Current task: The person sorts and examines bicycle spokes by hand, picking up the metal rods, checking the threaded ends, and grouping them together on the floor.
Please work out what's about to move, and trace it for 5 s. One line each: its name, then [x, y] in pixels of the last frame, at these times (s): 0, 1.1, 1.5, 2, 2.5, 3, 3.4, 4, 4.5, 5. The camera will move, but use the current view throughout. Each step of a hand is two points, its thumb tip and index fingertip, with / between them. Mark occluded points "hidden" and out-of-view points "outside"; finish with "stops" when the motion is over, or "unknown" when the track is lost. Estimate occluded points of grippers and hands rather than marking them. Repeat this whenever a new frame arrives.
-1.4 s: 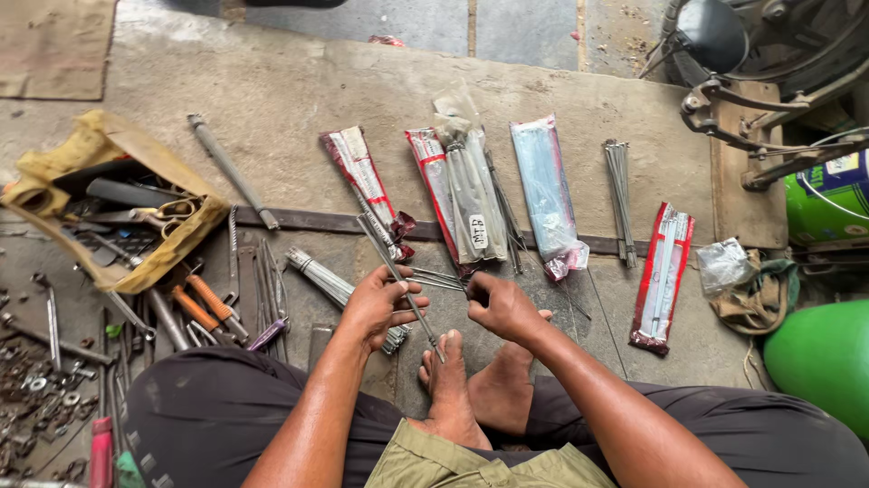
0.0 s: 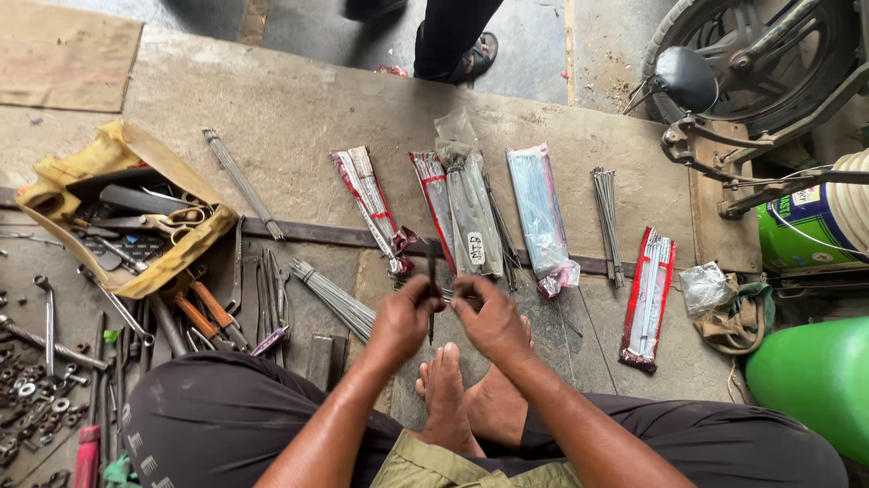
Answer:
bunch of dark metal spokes: [432, 290] [458, 317] [413, 301] [393, 300] [392, 297] [394, 307] [390, 306] [401, 308] [428, 304] [441, 318]
small group of loose spokes: [445, 291] [445, 291] [445, 291] [445, 291] [445, 291] [456, 289] [439, 292] [442, 288] [487, 319] [459, 326]
left hand: [433, 300]/[438, 298] [442, 327]/[454, 307] [423, 305]/[427, 314] [399, 293]/[405, 298] [392, 288]/[399, 291] [400, 299]/[405, 302] [399, 301]/[404, 306] [399, 299]/[406, 304] [427, 293]/[431, 298] [440, 310]/[446, 306]
right hand: [453, 301]/[456, 284] [450, 317]/[453, 307] [474, 292]/[470, 273] [489, 309]/[493, 299] [489, 303]/[489, 298] [523, 291]/[510, 288] [493, 308]/[490, 304] [492, 303]/[487, 295] [491, 311]/[482, 315] [469, 345]/[461, 353]

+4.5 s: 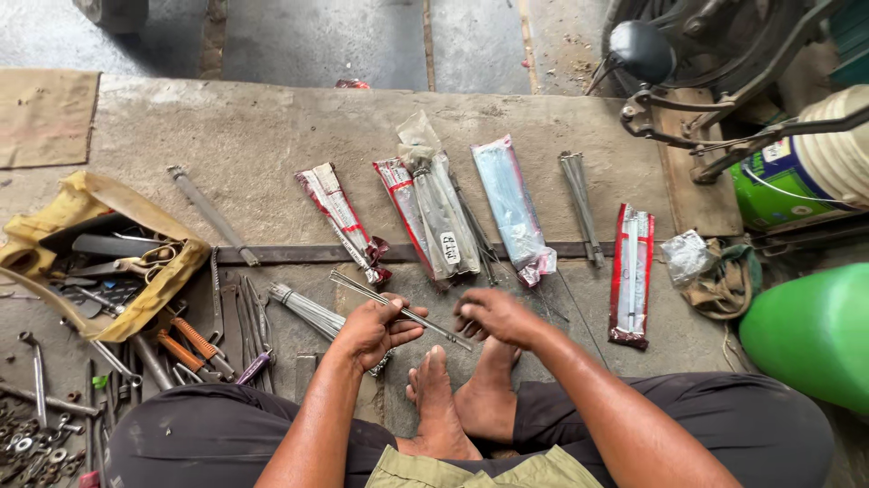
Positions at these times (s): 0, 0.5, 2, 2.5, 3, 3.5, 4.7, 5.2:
bunch of dark metal spokes: [401, 310] [414, 322] [427, 298] [428, 309] [409, 296] [389, 295] [385, 300] [386, 311]
small group of loose spokes: [455, 319] [425, 327] hidden hidden hidden hidden hidden hidden
single thin steel spoke: hidden hidden hidden hidden hidden [413, 361] [424, 342] [418, 299]
single thin steel spoke: hidden hidden hidden hidden hidden [428, 350] [434, 340] [427, 303]
single thin steel spoke: hidden hidden hidden hidden hidden [428, 350] [435, 340] [427, 303]
left hand: [398, 299]/[403, 304] [412, 315]/[419, 309] [435, 302]/[449, 303] [442, 312]/[454, 315] [425, 294]/[438, 294] [414, 287]/[420, 281] [411, 291]/[409, 286] [390, 296]/[399, 289]
right hand: [465, 309]/[458, 314] [444, 347]/[438, 355] [429, 325]/[428, 315] [425, 341]/[429, 321] [432, 327]/[428, 315] [424, 361]/[426, 371] [432, 345]/[435, 351] [424, 308]/[427, 314]

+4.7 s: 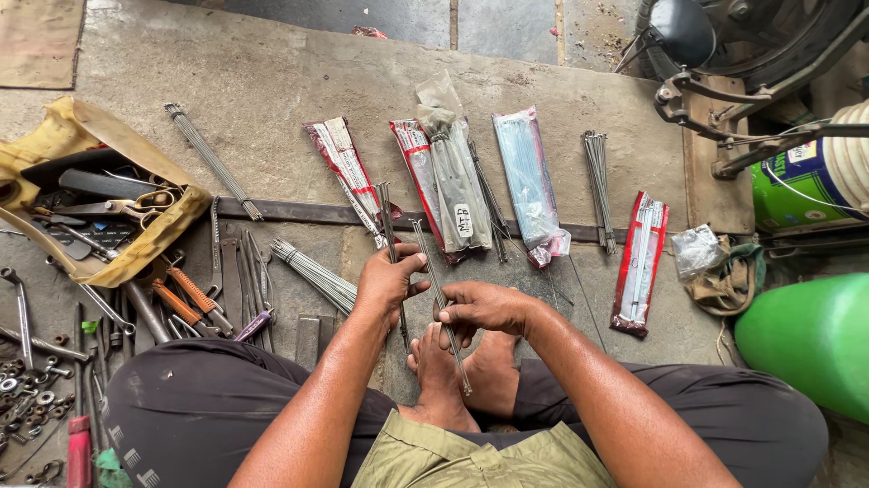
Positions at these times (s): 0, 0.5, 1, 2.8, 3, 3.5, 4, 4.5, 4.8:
bunch of dark metal spokes: [395, 264] [392, 275] [406, 281] [244, 220] [227, 229] [289, 245] [327, 253] [378, 284] [359, 279]
single thin steel spoke: [443, 309] [434, 266] [429, 262] [437, 246] [437, 246] [437, 246] [437, 246] [394, 241] [373, 250]
single thin steel spoke: [443, 309] [434, 268] stops
single thin steel spoke: [443, 309] [434, 268] stops
left hand: [422, 257]/[420, 252] [398, 261]/[407, 254] [412, 263]/[421, 258] [290, 228]/[292, 221] [256, 220]/[269, 219] [294, 233]/[306, 236] [325, 241]/[337, 249] [401, 262]/[400, 256] [377, 253]/[376, 251]
right hand: [441, 314]/[442, 319] [431, 276]/[433, 282] [434, 276]/[439, 271] [463, 265]/[465, 257] [453, 271]/[448, 251] [454, 275]/[446, 266] [444, 299]/[450, 292] [426, 292]/[425, 295] [434, 301]/[433, 311]

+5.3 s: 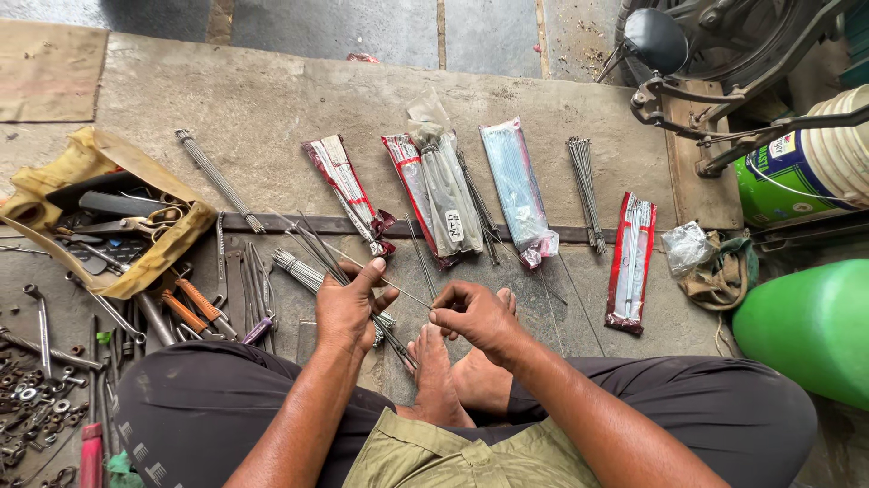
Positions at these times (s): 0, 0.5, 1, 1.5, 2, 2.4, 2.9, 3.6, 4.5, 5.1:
bunch of dark metal spokes: [357, 294] [364, 292] [363, 293] [367, 289] [376, 299] [370, 295] [377, 312] [372, 287] stops
single thin steel spoke: [360, 264] [370, 262] [357, 257] [346, 250] [355, 250] [347, 244] [370, 271] [358, 244] [351, 233] [363, 254]
left hand: [379, 262]/[363, 268] [383, 265]/[376, 264] [382, 263]/[370, 268] [389, 266]/[391, 258] [391, 268]/[388, 263] [394, 271]/[389, 270] [404, 293]/[404, 284] [398, 264]/[394, 271] [394, 253]/[391, 255] [395, 262]/[401, 251]
right hand: [430, 313]/[432, 311] [447, 303]/[452, 300] [440, 297]/[434, 319] [449, 292]/[447, 315] [439, 304]/[449, 305] [437, 305]/[447, 306] [438, 337]/[441, 332] [433, 308]/[448, 308] [437, 299]/[445, 295] [436, 307]/[427, 324]

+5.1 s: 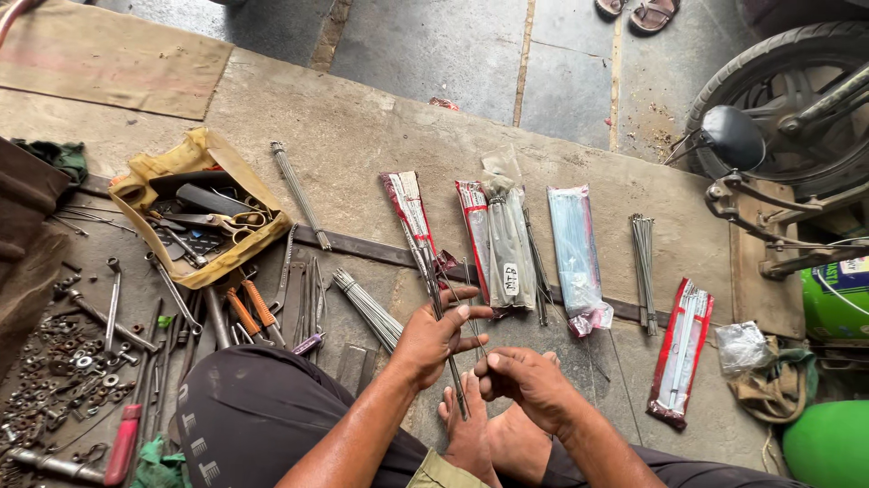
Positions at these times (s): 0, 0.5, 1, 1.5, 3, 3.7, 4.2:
bunch of dark metal spokes: [441, 325] [436, 327] [429, 324] [438, 329] [430, 314] [429, 317] [451, 340]
single thin steel spoke: [472, 305] [455, 283] [447, 292] [453, 297] [449, 306] [452, 301] hidden
left hand: [465, 307]/[472, 297] [466, 304]/[454, 312] [455, 295]/[445, 300] [460, 300]/[458, 295] [463, 291]/[448, 297] [462, 295]/[449, 300] [483, 321]/[472, 322]
right hand: [494, 359]/[481, 373] [478, 377]/[490, 379] [510, 351]/[518, 342] [487, 356]/[495, 353] [479, 368]/[484, 377] [483, 372]/[497, 375] [498, 306]/[490, 300]

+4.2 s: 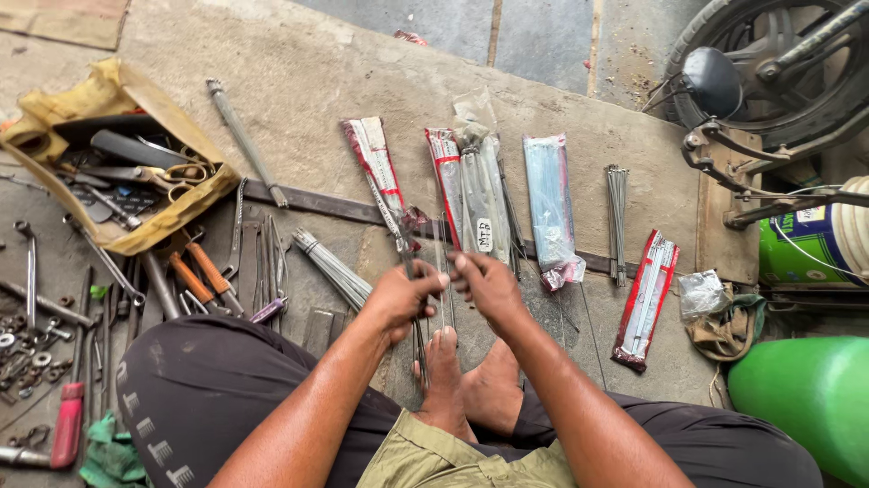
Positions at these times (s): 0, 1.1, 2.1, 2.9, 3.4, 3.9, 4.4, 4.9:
bunch of dark metal spokes: [413, 301] [420, 301] [428, 296] [458, 292] [458, 294] [445, 286] [391, 286] [401, 315]
single thin steel spoke: [440, 271] [451, 306] hidden hidden hidden hidden hidden hidden
single thin steel spoke: [451, 285] [451, 285] [451, 285] [451, 285] [451, 285] [451, 285] [451, 285] [479, 269]
left hand: [445, 280]/[434, 281] [431, 272]/[437, 270] [440, 268]/[452, 258] [461, 298]/[464, 280] [464, 296]/[461, 286] [441, 281]/[449, 273] [386, 232]/[392, 248] [436, 275]/[433, 273]
right hand: [460, 263]/[453, 258] [446, 282]/[445, 282] [433, 293]/[429, 290] [446, 298]/[449, 288] [442, 306]/[447, 296] [450, 299]/[446, 275] [457, 314]/[469, 311] [471, 300]/[472, 306]

